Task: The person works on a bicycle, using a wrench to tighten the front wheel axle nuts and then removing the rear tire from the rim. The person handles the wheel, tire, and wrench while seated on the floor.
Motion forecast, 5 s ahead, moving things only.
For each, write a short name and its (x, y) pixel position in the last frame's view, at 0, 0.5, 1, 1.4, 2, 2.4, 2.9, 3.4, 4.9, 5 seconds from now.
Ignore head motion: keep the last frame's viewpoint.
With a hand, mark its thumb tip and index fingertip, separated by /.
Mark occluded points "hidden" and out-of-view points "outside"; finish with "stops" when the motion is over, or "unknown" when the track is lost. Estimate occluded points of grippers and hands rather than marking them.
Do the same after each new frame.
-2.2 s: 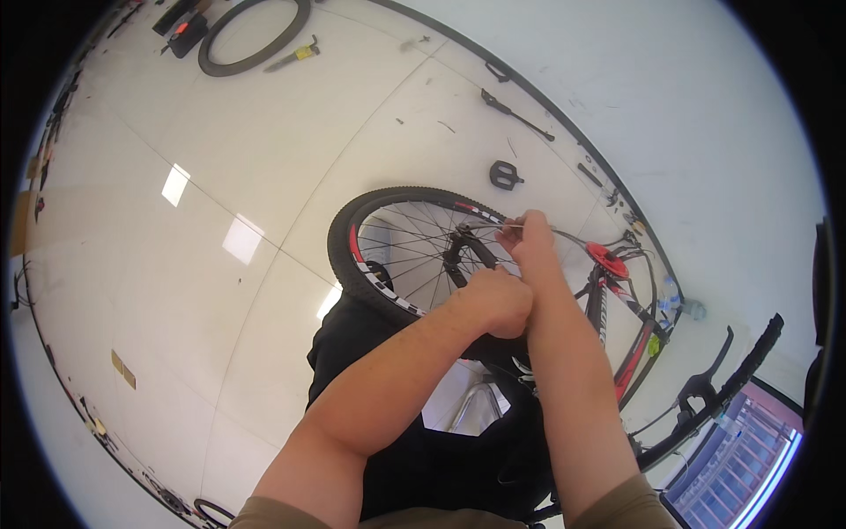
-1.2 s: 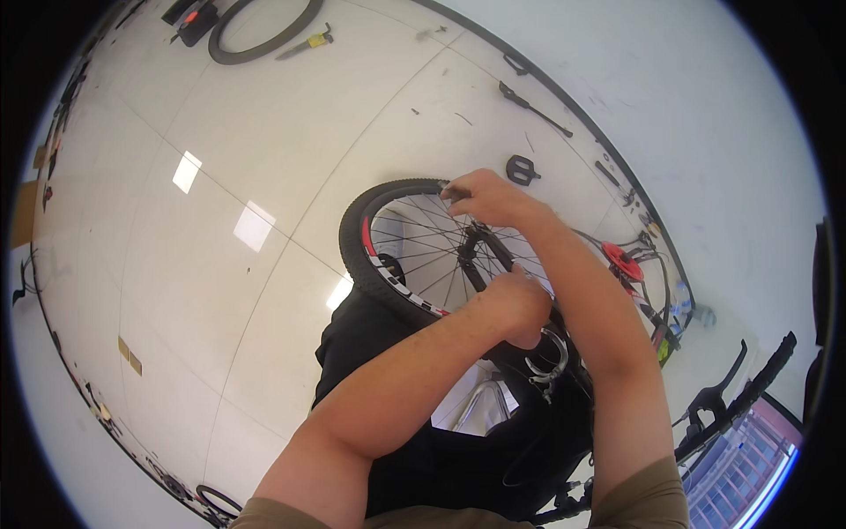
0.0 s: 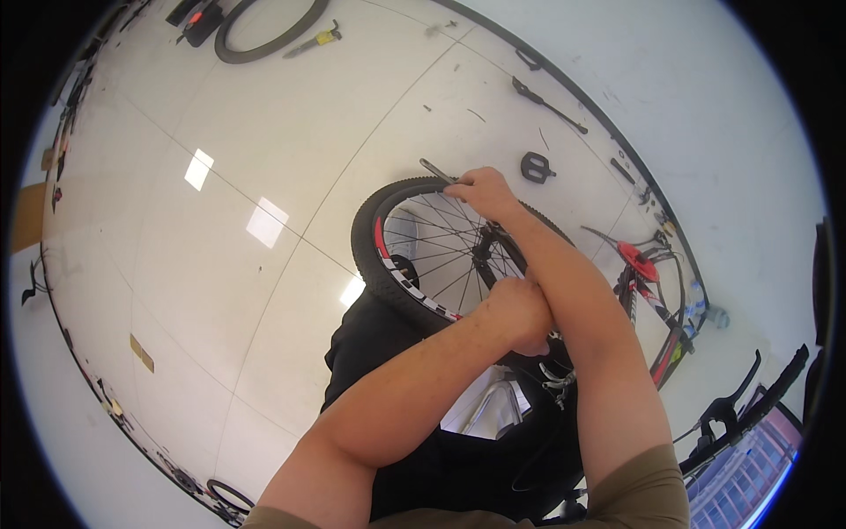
adjustable steel wrench: (444, 176) (535, 140) (617, 278) outside (551, 499) (554, 493) (677, 443) (771, 367) (557, 280) (557, 283)
black and red bicycle: (628, 304) (634, 308) (621, 351) (618, 353) (624, 363) (630, 363) (693, 334) (711, 285) (684, 219) (685, 220)
left hand: (539, 349)/(539, 319) (546, 346)/(546, 311) (548, 321)/(559, 296) (517, 323)/(516, 287) (480, 328)/(519, 292) (480, 317)/(523, 285) (513, 250)/(521, 192) (514, 166)/(492, 122) (561, 144)/(524, 114) (563, 144)/(525, 114)
right hand: (448, 191)/(458, 191) (523, 136)/(523, 142) (595, 263)/(583, 254) outside (533, 503)/(555, 492) (545, 495)/(557, 494) (655, 469)/(661, 460) (741, 395)/(738, 389) (550, 276)/(550, 286) (548, 276)/(548, 286)

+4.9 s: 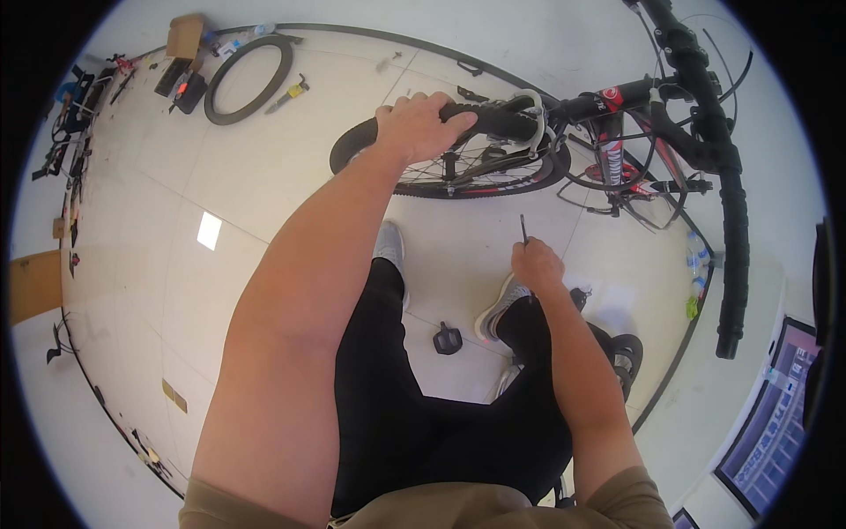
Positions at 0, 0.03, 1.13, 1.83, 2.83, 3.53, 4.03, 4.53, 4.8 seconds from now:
adjustable steel wrench: (526, 246) (527, 249) (500, 206) (494, 204) (482, 196) (476, 207) (497, 196) (488, 194) (476, 204)
right hand: (517, 242)/(523, 254) (515, 244)/(521, 255) (499, 200)/(500, 198) (490, 201)/(488, 199) (473, 191)/(477, 191) (500, 209)/(492, 208) (508, 191)/(510, 191) (496, 190)/(502, 190) (500, 208)/(496, 208)

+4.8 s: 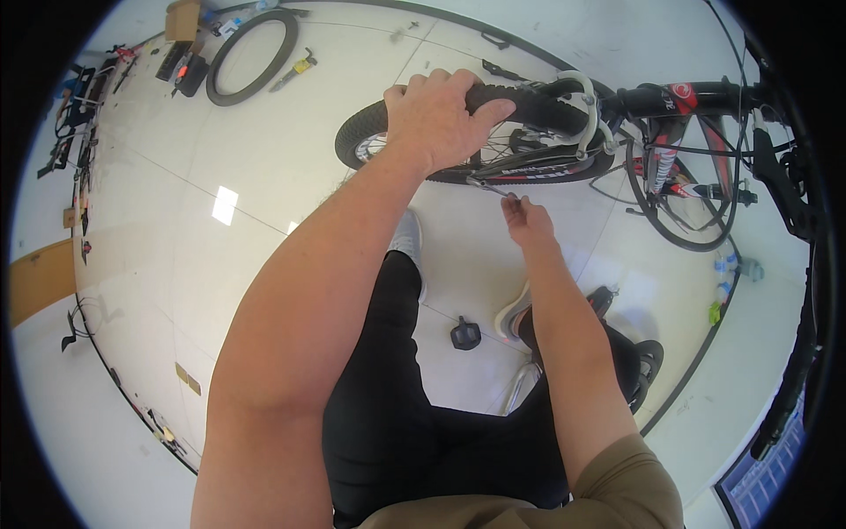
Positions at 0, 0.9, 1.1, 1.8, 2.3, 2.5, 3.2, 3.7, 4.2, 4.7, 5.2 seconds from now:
adjustable steel wrench: (498, 192) (512, 183) (514, 182) (523, 183) (512, 181) (511, 180) (536, 193) (496, 187) (504, 181) (555, 184) (590, 216)
black and red bicycle: (664, 145) (661, 143) (659, 144) (662, 144) (663, 142) (660, 141) (662, 144) (662, 142) (659, 144) (652, 147) (619, 140)
left hand: (506, 110)/(470, 90) (507, 109)/(469, 90) (503, 111)/(467, 90) (509, 107)/(470, 90) (510, 108)/(471, 89) (508, 109)/(469, 91) (506, 108)/(468, 92) (507, 108)/(469, 89) (501, 110)/(465, 92) (472, 113)/(445, 95) (417, 113)/(403, 97)
right hand: (525, 198)/(520, 197) (514, 177)/(525, 175) (527, 180)/(527, 181) (536, 179)/(541, 181) (518, 178)/(528, 176) (520, 175)/(524, 173) (549, 189)/(552, 189) (496, 184)/(507, 182) (515, 171)/(515, 174) (563, 172)/(557, 175) (629, 183)/(612, 185)

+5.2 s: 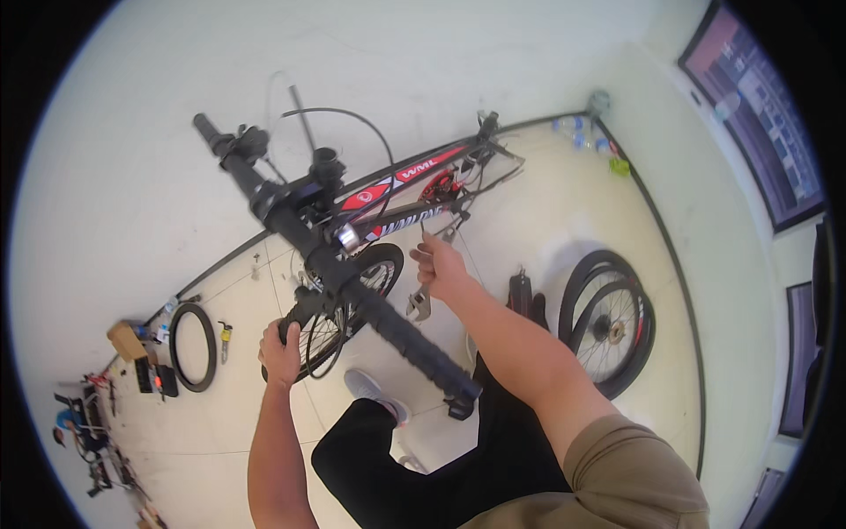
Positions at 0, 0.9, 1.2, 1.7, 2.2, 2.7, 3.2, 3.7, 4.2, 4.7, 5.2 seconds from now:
adjustable steel wrench: (423, 275) (376, 260) (374, 259) (350, 282) (368, 295) (401, 275) (410, 280) (444, 291) (467, 310) (459, 311) (478, 306)
black and red bicycle: (390, 218) (356, 232) (372, 219) (358, 242) (356, 256) (354, 234) (363, 209) (364, 210) (362, 209) (368, 202) (354, 194)
left hand: (292, 325)/(281, 321) (293, 438)/(309, 413) (297, 387)/(340, 344) (242, 399)/(270, 384) (259, 372)/(271, 362) (291, 305)/(288, 302) (268, 248)/(264, 250) (283, 247)/(271, 271) (276, 248)/(266, 271) (245, 239)/(240, 251) (226, 239)/(225, 251)
right hand: (420, 231)/(416, 244) (375, 211)/(370, 231) (367, 215)/(364, 229) (346, 236)/(342, 246) (349, 252)/(349, 265) (376, 242)/(368, 253) (383, 254)/(381, 259) (426, 257)/(425, 258) (453, 280)/(449, 276) (444, 282)/(440, 278) (463, 277)/(459, 273)

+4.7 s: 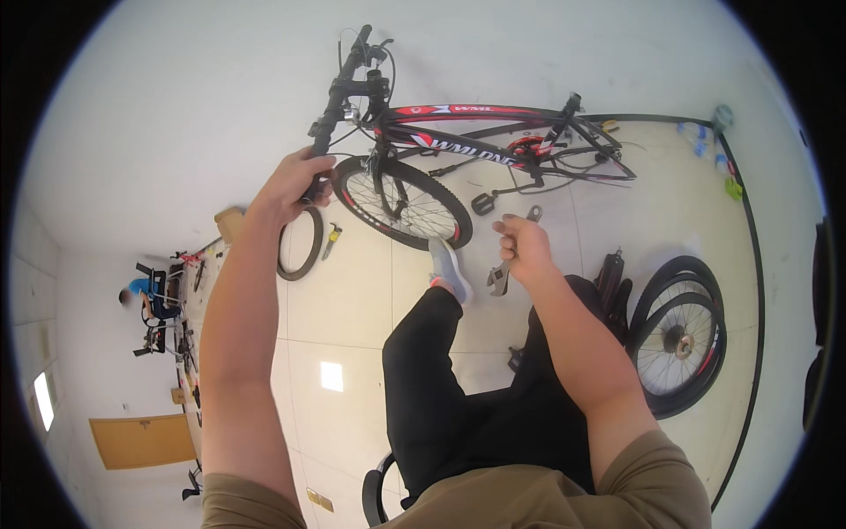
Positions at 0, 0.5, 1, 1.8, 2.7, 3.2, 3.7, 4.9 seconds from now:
adjustable steel wrench: (513, 251) (529, 251) (525, 252) (509, 196) (516, 283) (515, 309) (499, 272) (499, 272)
black and red bicycle: (463, 143) (453, 135) (457, 135) (446, 127) stops
left hand: (333, 147)/(331, 156) (322, 147)/(322, 156) (330, 136)/(330, 149) (271, 147)/(289, 160) (399, 335)/(390, 316) (388, 334)/(388, 319) (387, 324)/(386, 312) (373, 327)/(371, 317)
right hand: (506, 221)/(505, 218) (526, 222)/(524, 218) (520, 222)/(519, 219) (508, 210)/(501, 210) (508, 285)/(513, 291) (517, 312)/(517, 306) (453, 269)/(447, 266) (623, 328)/(631, 332)

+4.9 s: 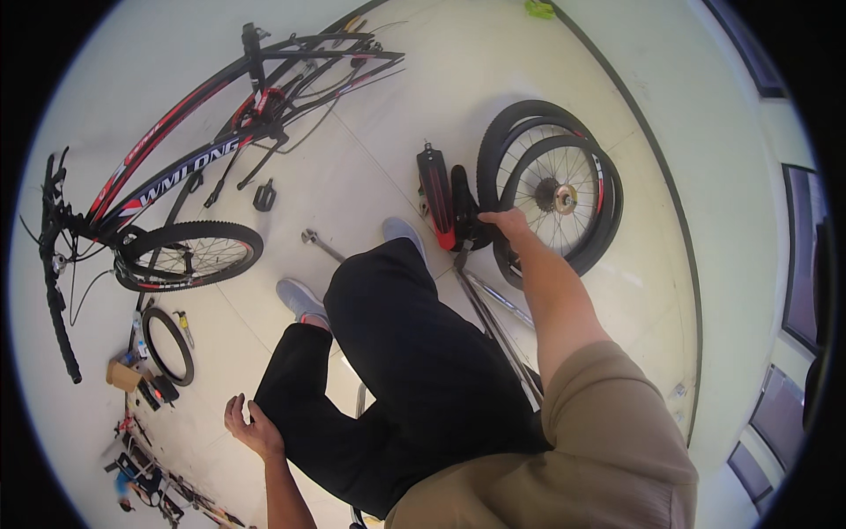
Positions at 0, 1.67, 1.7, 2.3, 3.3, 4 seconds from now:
rear wheel with loose black tire: (550, 192) (235, 272) (224, 296) (200, 454) (253, 386) (267, 377)
black inner tube: (559, 209) (144, 257) (135, 293) (165, 467) (242, 367) (303, 321)
left hand: (252, 397)/(243, 389) (259, 396)/(248, 392) (260, 396)/(248, 393) (256, 404)/(241, 404) (237, 368)/(250, 343) (267, 352)/(274, 346)
right hand: (494, 214)/(506, 211) (261, 341)/(242, 264) (237, 365)/(216, 297) (205, 447)/(202, 432) (273, 365)/(275, 353) (311, 313)/(324, 310)

